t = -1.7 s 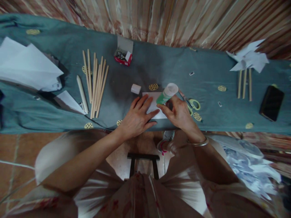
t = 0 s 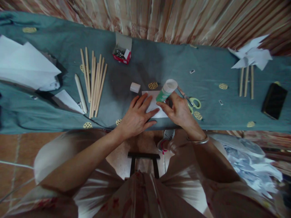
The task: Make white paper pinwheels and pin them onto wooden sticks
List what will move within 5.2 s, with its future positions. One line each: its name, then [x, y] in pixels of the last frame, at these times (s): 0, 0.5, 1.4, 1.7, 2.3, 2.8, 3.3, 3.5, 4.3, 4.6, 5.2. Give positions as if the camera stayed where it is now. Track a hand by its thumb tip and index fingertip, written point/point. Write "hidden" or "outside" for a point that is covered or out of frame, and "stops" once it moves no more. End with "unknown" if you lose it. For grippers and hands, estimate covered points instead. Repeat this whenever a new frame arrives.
green and white glue stick: [166, 91] [162, 91] [187, 83] [178, 84] [166, 80] [165, 81] [160, 83] [158, 84] [135, 84] [135, 83] [134, 86]
white glue stick cap: [135, 87] [135, 87] [135, 87] [136, 88] [141, 87] [142, 87] [141, 88] [140, 87] [120, 89] [120, 90] [119, 91]
left hand: [155, 123]/[158, 111] [155, 123]/[159, 111] [156, 120]/[158, 108] [133, 95]/[138, 82] [142, 93]/[141, 85] [143, 93]/[143, 84] [143, 93]/[142, 85] [142, 93]/[141, 85] [126, 91]/[125, 84] [143, 106]/[143, 93] [156, 117]/[155, 116]
right hand: [157, 102]/[162, 102] [154, 101]/[158, 98] [177, 87]/[176, 89] [173, 83]/[168, 90] [167, 76]/[164, 83] [164, 79]/[162, 84] [157, 81]/[159, 85] [154, 83]/[156, 85] [164, 95]/[162, 96] [168, 106]/[162, 102] [167, 120]/[161, 106]

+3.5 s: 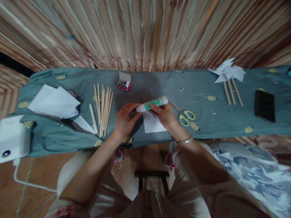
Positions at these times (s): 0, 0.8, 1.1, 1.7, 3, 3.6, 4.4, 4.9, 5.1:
green and white glue stick: [155, 104] [136, 104] [136, 105] [136, 107] stops
white glue stick cap: [140, 108] [124, 111] stops
white paper square with diagonal slits: [155, 121] [155, 121] [155, 120] [156, 118] [160, 125] stops
left hand: [142, 112]/[141, 107] [129, 112]/[128, 106] [144, 122]/[143, 112] [156, 131]/[156, 130] [158, 140]/[161, 137] [158, 138]/[161, 135] stops
right hand: [150, 105]/[153, 105] [160, 112]/[159, 112] [165, 121]/[160, 118] [167, 132]/[159, 121] [163, 132]/[164, 134] [162, 130]/[163, 132] [162, 130]/[163, 132] [161, 130]/[161, 129] [162, 130]/[160, 128]

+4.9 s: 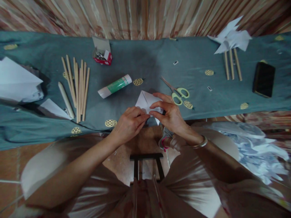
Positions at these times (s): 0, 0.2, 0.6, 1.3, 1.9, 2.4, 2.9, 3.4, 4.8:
green and white glue stick: [118, 85] [118, 85] [118, 85] [118, 85] [118, 85] [118, 85] [118, 85] [132, 84] [157, 91]
white glue stick cap: [104, 93] [104, 93] [104, 93] [104, 93] [104, 93] [104, 93] [110, 94] [116, 96] [117, 100]
left hand: [148, 120]/[150, 117] [148, 119]/[150, 117] [147, 119]/[149, 117] [148, 119]/[150, 117] [140, 115]/[141, 112] [139, 113]/[142, 111] [121, 98]/[115, 81] [126, 96]/[125, 89] [146, 130]/[147, 114]
right hand: [150, 112]/[150, 110] [151, 111]/[148, 110] [153, 114]/[146, 112] [159, 110]/[149, 109] [156, 113]/[151, 107] [155, 113]/[151, 107] [151, 108]/[148, 101] [139, 100]/[138, 95] [146, 104]/[151, 101]

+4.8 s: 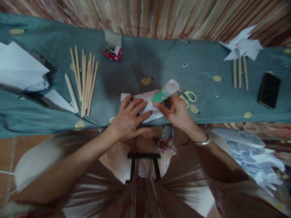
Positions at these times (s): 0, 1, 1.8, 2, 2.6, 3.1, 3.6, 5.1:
green and white glue stick: [165, 92] [158, 95] [158, 95] [158, 97] [156, 95] [179, 82] [163, 82] [140, 84]
left hand: [150, 130]/[152, 114] [150, 129]/[151, 115] [150, 129]/[151, 115] [150, 129]/[150, 115] [150, 129]/[150, 116] [141, 117]/[143, 99] [135, 101]/[132, 88] [134, 95]/[131, 88]
right hand: [154, 104]/[159, 101] [150, 106]/[156, 103] [150, 106]/[155, 103] [150, 107]/[156, 105] [149, 105]/[155, 103] [172, 86]/[169, 88] [163, 83]/[161, 87] [146, 91]/[147, 87]

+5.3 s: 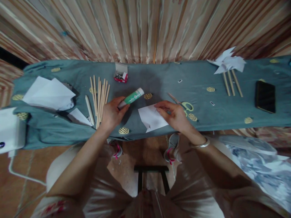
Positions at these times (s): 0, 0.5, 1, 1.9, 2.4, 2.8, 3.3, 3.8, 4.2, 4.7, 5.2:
left hand: [130, 105]/[128, 100] [143, 124]/[146, 122] [152, 127]/[154, 126] [153, 128]/[155, 126] [153, 127]/[155, 125] [153, 127]/[155, 125] [153, 126]/[154, 125] [152, 127]/[154, 125] [151, 124]/[151, 124] [151, 126]/[153, 123] [152, 127]/[152, 127]
right hand: [156, 110]/[154, 107] [164, 115]/[160, 113] [163, 127]/[159, 125] [158, 124]/[157, 125] [158, 124]/[157, 126] [159, 123]/[157, 123] [160, 124]/[153, 123] [160, 126]/[151, 123] [166, 120]/[159, 114] [165, 121]/[159, 115] [162, 127]/[158, 118]

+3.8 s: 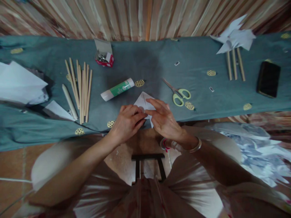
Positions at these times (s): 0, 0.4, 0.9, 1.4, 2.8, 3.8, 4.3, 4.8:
white paper square with diagonal slits: [145, 105] [147, 107] [145, 103] [143, 104] [141, 107] stops
left hand: [145, 119]/[146, 117] [143, 116]/[144, 115] [143, 118]/[145, 115] [145, 119]/[144, 119] [141, 123]/[144, 120] stops
right hand: [153, 117]/[143, 115] [160, 111]/[152, 105] [158, 112]/[152, 105] [156, 119]/[151, 109] [147, 115]/[145, 112] [148, 117]/[142, 116] stops

